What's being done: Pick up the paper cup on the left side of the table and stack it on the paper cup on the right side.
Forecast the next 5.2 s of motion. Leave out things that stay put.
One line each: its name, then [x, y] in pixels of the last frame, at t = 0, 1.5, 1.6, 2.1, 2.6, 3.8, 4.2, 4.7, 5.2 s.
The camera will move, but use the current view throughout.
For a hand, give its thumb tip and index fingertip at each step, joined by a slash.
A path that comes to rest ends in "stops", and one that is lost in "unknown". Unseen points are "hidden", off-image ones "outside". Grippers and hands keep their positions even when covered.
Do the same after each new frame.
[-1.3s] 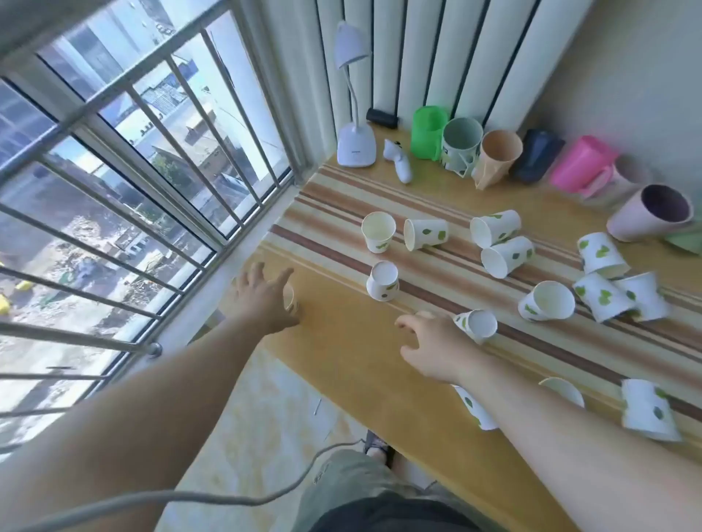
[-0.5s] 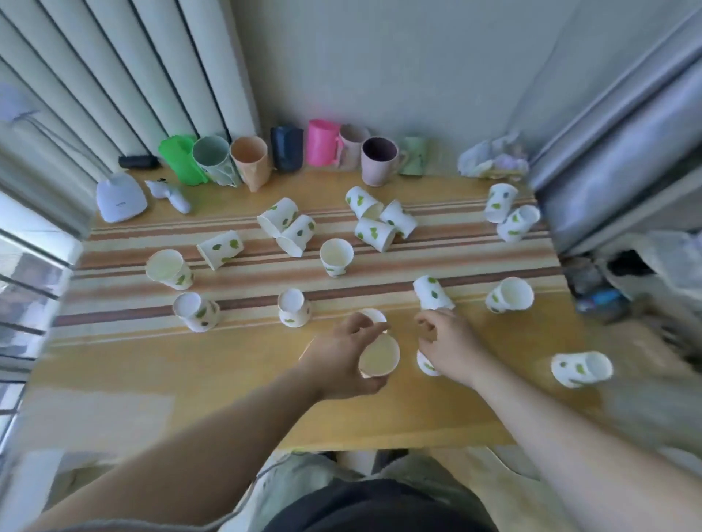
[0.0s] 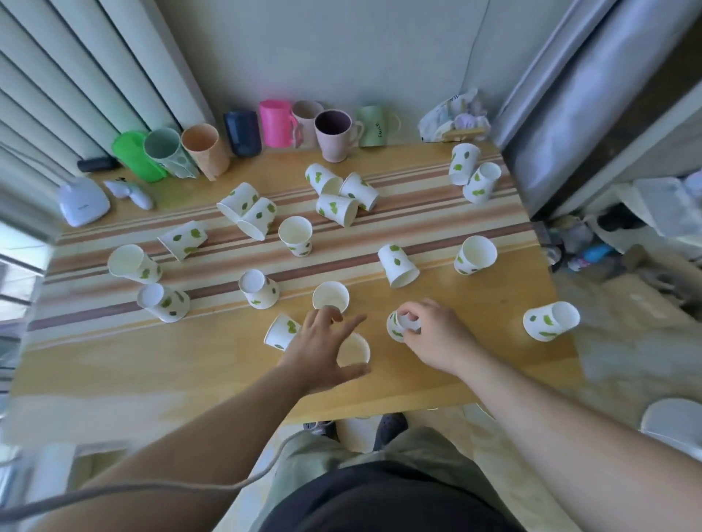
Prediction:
leaf-print paper cup: [353, 352] [351, 371] [360, 358] [371, 326] [370, 337] [368, 324] [370, 323] stops
leaf-print paper cup: [401, 325] [401, 325] [393, 326] [416, 295] [372, 314] [365, 301] [371, 300] hidden hidden
leaf-print paper cup: [282, 332] [282, 332] [282, 332] [282, 332] [282, 332] [293, 342] [362, 325] [373, 308] [371, 308]
leaf-print paper cup: [330, 297] [330, 297] [330, 297] [330, 297] [330, 297] [330, 297] [330, 298] [330, 299] [331, 282]
left hand: [369, 365]/[361, 311] [362, 379]/[340, 343] [367, 368]/[346, 333] [377, 345]/[369, 314] [384, 346]/[371, 318] [285, 333]/[286, 330] [379, 327]/[347, 289] [357, 321]/[310, 275] [359, 308]/[336, 277]
right hand: [408, 328]/[399, 316] [396, 356]/[384, 312] [398, 346]/[377, 307] [417, 328]/[417, 291] [360, 355]/[369, 310] [356, 339]/[362, 307] [357, 339]/[363, 308] [358, 332]/[371, 310] [359, 330]/[370, 310]

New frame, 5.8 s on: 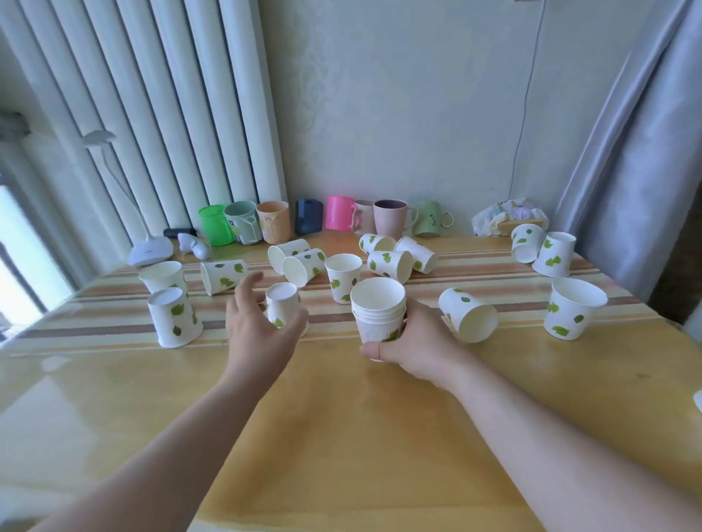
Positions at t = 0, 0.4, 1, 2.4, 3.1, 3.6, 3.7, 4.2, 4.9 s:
leaf-print paper cup: [380, 330] [349, 328] [345, 332] [314, 324] [224, 320] stops
leaf-print paper cup: [377, 298] [351, 299] [340, 304] hidden hidden hidden hidden hidden hidden
leaf-print paper cup: [284, 306] [286, 311] [262, 325] [307, 295] [224, 297] [221, 296] [221, 297] hidden hidden
leaf-print paper cup: [174, 317] [174, 317] [174, 317] [200, 312] [164, 326] [139, 320] [138, 306] [206, 281] [216, 291]
leaf-print paper cup: [163, 277] [163, 277] [163, 277] [163, 277] [163, 277] [163, 277] [163, 277] [163, 277] [149, 257]
left hand: [304, 309]/[264, 272] [300, 309]/[282, 270] [275, 350]/[260, 317] [211, 310]/[198, 288] [172, 339]/[146, 281] [167, 339]/[130, 299] [169, 322]/[126, 287] [202, 279]/[173, 243] [170, 252]/[143, 257]
right hand: [361, 352]/[375, 312] [330, 346]/[342, 310] [328, 351]/[339, 311] [297, 344]/[311, 307] [208, 341]/[226, 302] [204, 339]/[225, 303] [204, 339]/[224, 303] [203, 336]/[221, 305] [207, 333]/[225, 301]

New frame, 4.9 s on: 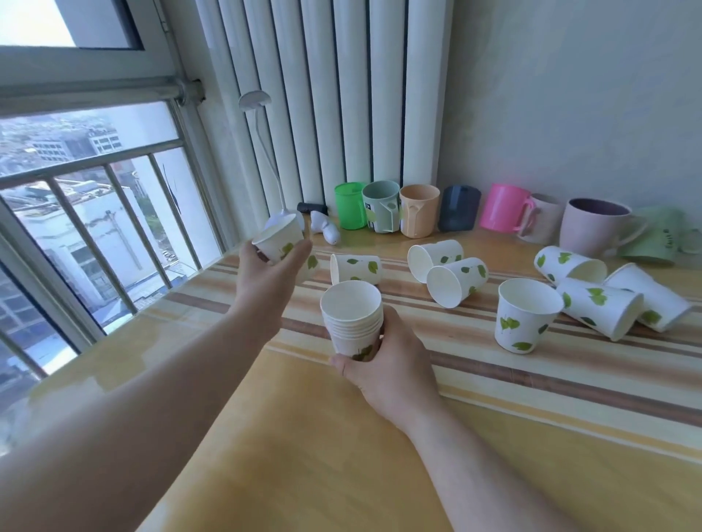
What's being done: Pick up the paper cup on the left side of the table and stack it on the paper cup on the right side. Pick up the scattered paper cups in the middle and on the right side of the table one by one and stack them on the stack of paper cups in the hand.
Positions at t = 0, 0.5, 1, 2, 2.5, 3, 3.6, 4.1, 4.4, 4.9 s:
leaf-print paper cup: [356, 343] [368, 337] [397, 325] [402, 323] [401, 335] [419, 353] [422, 348] [401, 323] stops
leaf-print paper cup: [285, 245] [358, 288] [397, 283] hidden hidden hidden hidden hidden hidden hidden
leaf-print paper cup: [355, 269] [355, 270] [354, 272] [396, 275] [409, 283] [431, 294] hidden hidden hidden hidden
leaf-print paper cup: [525, 315] [525, 315] [525, 315] [525, 315] [525, 315] [522, 313] [466, 268] [418, 273] stops
leaf-print paper cup: [457, 281] [457, 281] [457, 281] [457, 281] [457, 281] [457, 281] [457, 281] [457, 281] [457, 295] [475, 290]
left hand: [308, 242]/[279, 242] [383, 319]/[353, 255] [372, 294]/[327, 237] [420, 317]/[383, 264] [423, 349]/[405, 312] [435, 376]/[420, 337] [442, 384]/[433, 334] [415, 344]/[401, 313] stops
right hand: [334, 355]/[360, 318] [349, 350]/[373, 312] [372, 337]/[404, 313] [375, 330]/[400, 308] [400, 382]/[406, 335] [487, 316]/[566, 290] [459, 269]/[469, 247] [483, 318]/[476, 267] [485, 303]/[448, 252] [477, 312]/[485, 270]

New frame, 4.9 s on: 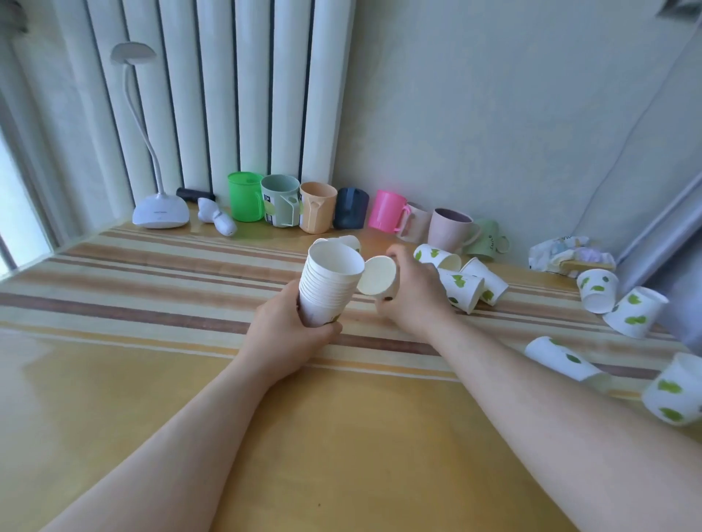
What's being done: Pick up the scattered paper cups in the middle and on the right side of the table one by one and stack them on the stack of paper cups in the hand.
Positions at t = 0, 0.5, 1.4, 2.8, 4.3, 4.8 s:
leaf-print paper cup: [320, 308] [316, 307] [314, 301] [499, 417] [513, 370] [485, 352]
leaf-print paper cup: [378, 276] [349, 242] [331, 246] hidden hidden hidden
leaf-print paper cup: [346, 241] [346, 241] [363, 234] [511, 333] [548, 323] hidden
leaf-print paper cup: [566, 363] [566, 363] [566, 363] [566, 363] [659, 325] [543, 291]
left hand: [336, 325]/[321, 296] [332, 323]/[317, 300] [330, 313]/[312, 297] [497, 476]/[498, 383] [527, 393]/[514, 339] [499, 372]/[485, 329]
right hand: [379, 296]/[386, 260] [349, 255]/[363, 212] [341, 246]/[356, 233] [490, 422]/[496, 358] [682, 311]/[672, 293] [562, 293]/[575, 263]

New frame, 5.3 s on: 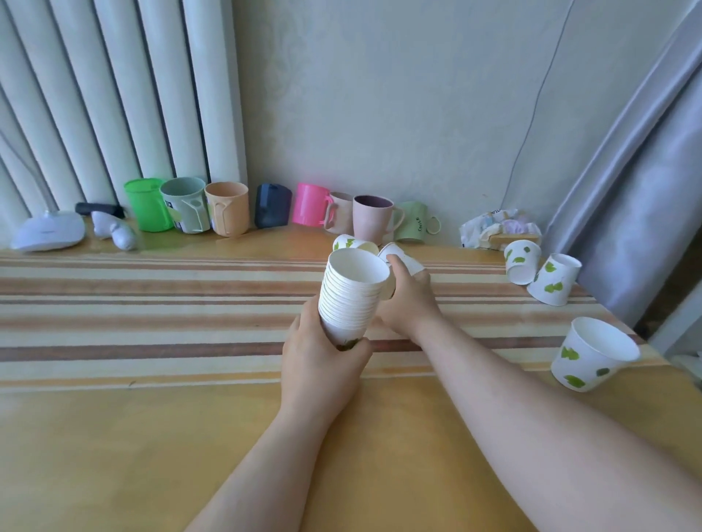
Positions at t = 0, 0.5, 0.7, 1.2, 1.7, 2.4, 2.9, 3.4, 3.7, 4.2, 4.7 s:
leaf-print paper cup: [346, 327] [349, 327] [348, 329] [349, 330] [346, 330] [348, 327] [346, 326] [335, 318] [333, 322] [338, 330] [362, 336]
leaf-print paper cup: [358, 270] [386, 276] hidden hidden hidden hidden hidden hidden hidden hidden hidden
leaf-print paper cup: [387, 285] [438, 247] [430, 254] [389, 268] [385, 269] [386, 265] hidden hidden hidden hidden hidden
leaf-print paper cup: [401, 259] [401, 259] [401, 259] [401, 259] [391, 259] [453, 236] [403, 227] [354, 245] [348, 247] [343, 270] [411, 282]
leaf-print paper cup: [353, 243] [353, 243] [353, 243] [353, 243] [353, 243] [353, 243] [353, 243] [353, 243] [353, 243] [353, 243] [457, 245]
left hand: [362, 343]/[341, 315] [368, 344]/[344, 297] [365, 346]/[345, 298] [363, 344]/[346, 295] [363, 346]/[348, 294] [368, 342]/[347, 294] [366, 335]/[337, 291] [350, 328]/[317, 293] [352, 336]/[328, 303] [356, 341]/[334, 312] [372, 358]/[362, 301]
right hand: [361, 301]/[387, 257] [445, 250]/[448, 240] [447, 246]/[438, 222] [418, 253]/[422, 239] [389, 286]/[397, 278] [416, 265]/[434, 237] [365, 248]/[370, 235] [370, 298]/[345, 246] [349, 256]/[342, 236] [349, 256]/[353, 243] [481, 241]/[472, 239]

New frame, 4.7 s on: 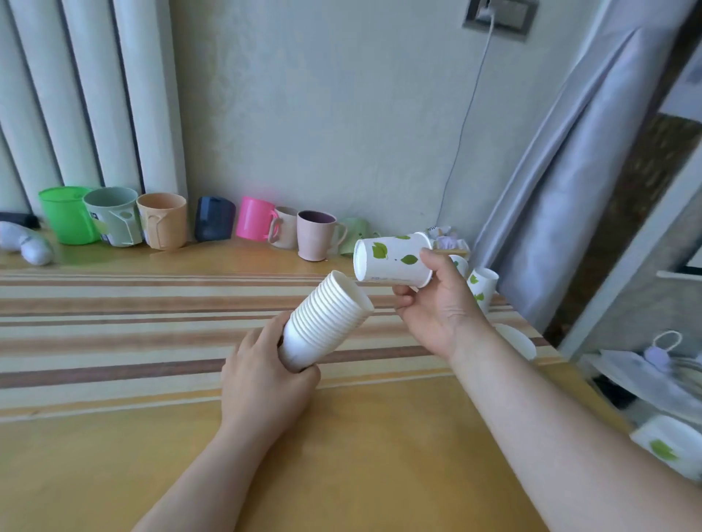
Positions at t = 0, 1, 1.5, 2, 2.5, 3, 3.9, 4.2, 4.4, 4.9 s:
leaf-print paper cup: [301, 350] [349, 398] [338, 385] [381, 415] [552, 485] [497, 463] [427, 357] [417, 359] [416, 355] [415, 354]
leaf-print paper cup: [393, 260] [393, 330] hidden hidden hidden hidden hidden hidden hidden hidden
leaf-print paper cup: [516, 342] [497, 355] [441, 312] [416, 336] [643, 424] [525, 368] hidden hidden hidden hidden
leaf-print paper cup: [669, 444] [669, 444] [669, 444] [669, 444] [672, 435] [636, 404] [450, 284] [428, 286] [424, 284] [424, 282]
leaf-print paper cup: [480, 287] [480, 287] [480, 287] [480, 287] [480, 287] [480, 287] [480, 287] [480, 287] [491, 276] [481, 296]
left hand: [309, 372]/[300, 316] [370, 430]/[363, 362] [356, 413]/[346, 346] [409, 454]/[391, 370] outside/[549, 441] [529, 493]/[493, 420] [453, 384]/[425, 330] [439, 375]/[415, 333] [441, 372]/[415, 326] [439, 368]/[410, 330]
right hand: [409, 257]/[402, 255] [473, 352]/[496, 324] [413, 317]/[431, 285] [525, 365]/[524, 320] [637, 445]/[658, 427] [617, 410]/[615, 362] [506, 374]/[535, 312] [480, 299]/[515, 266] [456, 276]/[477, 260] [484, 305]/[502, 292]

